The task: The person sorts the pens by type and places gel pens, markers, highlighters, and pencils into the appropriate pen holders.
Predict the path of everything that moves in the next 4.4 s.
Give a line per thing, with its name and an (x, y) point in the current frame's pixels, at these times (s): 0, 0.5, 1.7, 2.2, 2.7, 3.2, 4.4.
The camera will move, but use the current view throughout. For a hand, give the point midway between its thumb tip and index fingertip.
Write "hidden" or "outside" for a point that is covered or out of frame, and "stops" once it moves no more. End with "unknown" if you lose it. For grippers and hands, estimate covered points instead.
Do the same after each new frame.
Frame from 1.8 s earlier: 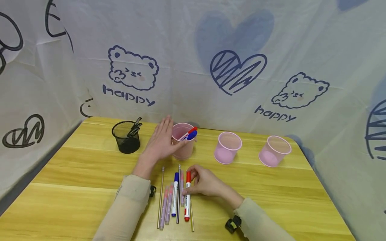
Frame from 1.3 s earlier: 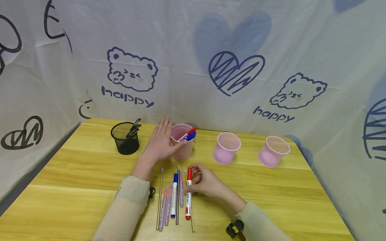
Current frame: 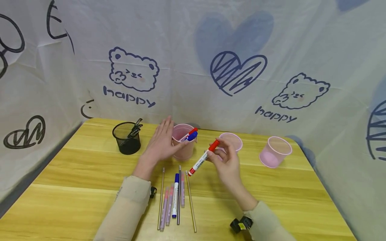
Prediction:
white marker with red cap: (203, 158) (207, 137) (192, 125) (188, 131) (186, 134) stops
right hand: (209, 146) (215, 128) (199, 117) (193, 122) (192, 123) (200, 126) (176, 175)

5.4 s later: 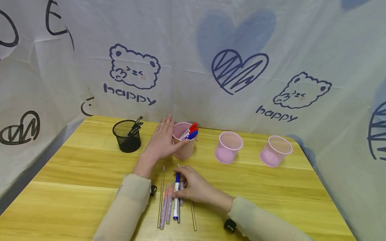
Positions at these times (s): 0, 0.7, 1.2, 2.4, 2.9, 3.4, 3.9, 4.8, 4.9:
white marker with blue cap: (177, 195) (177, 192) (181, 186) (200, 142) (201, 131) (193, 133) (190, 135) (187, 137) (187, 137)
right hand: (172, 179) (173, 175) (180, 168) (211, 133) (210, 126) (200, 126) (195, 129) (198, 133) (202, 133)

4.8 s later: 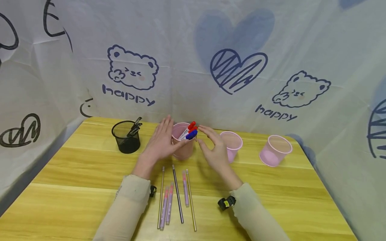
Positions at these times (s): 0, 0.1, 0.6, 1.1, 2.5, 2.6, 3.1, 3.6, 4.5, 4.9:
gold pencil: (160, 197) (160, 197) (160, 197) (160, 197) (160, 197) (160, 197) (160, 197) (162, 197) (157, 197) (144, 190)
right hand: (197, 133) (202, 133) (224, 132) (229, 135) unknown

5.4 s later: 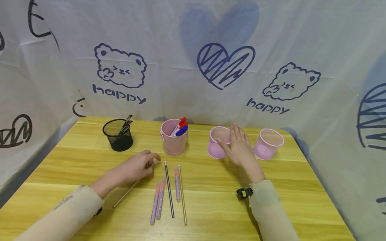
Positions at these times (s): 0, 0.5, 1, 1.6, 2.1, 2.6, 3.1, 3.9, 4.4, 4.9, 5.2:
gold pencil: (135, 184) (143, 178) (168, 165) (197, 134) (207, 115) (213, 122) (215, 133) (212, 133) stops
left hand: (157, 162) (164, 155) (180, 141) (197, 112) (201, 99) (209, 108) (210, 118) (207, 117) (199, 113) (181, 118) (170, 126)

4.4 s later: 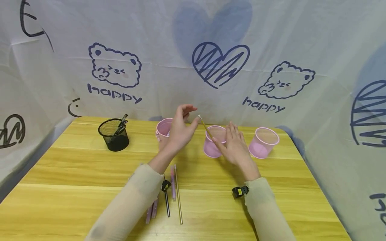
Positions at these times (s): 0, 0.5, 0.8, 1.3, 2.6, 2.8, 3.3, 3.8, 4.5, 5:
dark pencil with white eraser: (167, 200) (167, 200) (167, 200) (167, 200) (164, 188) (164, 188) (161, 189) (155, 186) (152, 179) (154, 176)
purple highlighter with pink cap: (149, 216) (149, 216) (149, 216) (149, 216) (149, 216) (149, 216) (149, 216) (132, 208) (120, 197) (120, 197)
purple highlighter with pink cap: (155, 208) (155, 208) (155, 208) (155, 208) (155, 208) (155, 208) (155, 208) (143, 200) (132, 183) (132, 183)
left hand: (194, 112) (176, 117) (165, 125) (158, 141) (166, 163) (167, 165) (169, 165) (168, 163) (168, 160) (169, 155)

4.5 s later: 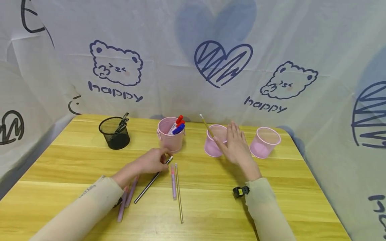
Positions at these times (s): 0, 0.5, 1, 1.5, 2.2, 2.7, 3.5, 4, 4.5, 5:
dark pencil with white eraser: (154, 179) (156, 177) (163, 174) (180, 159) (195, 118) (204, 122) (210, 136) (209, 135) (210, 131) (210, 131)
left hand: (169, 160) (170, 154) (175, 148) (187, 133) (187, 103) (195, 110) (205, 125) (203, 125) (198, 118) (193, 124)

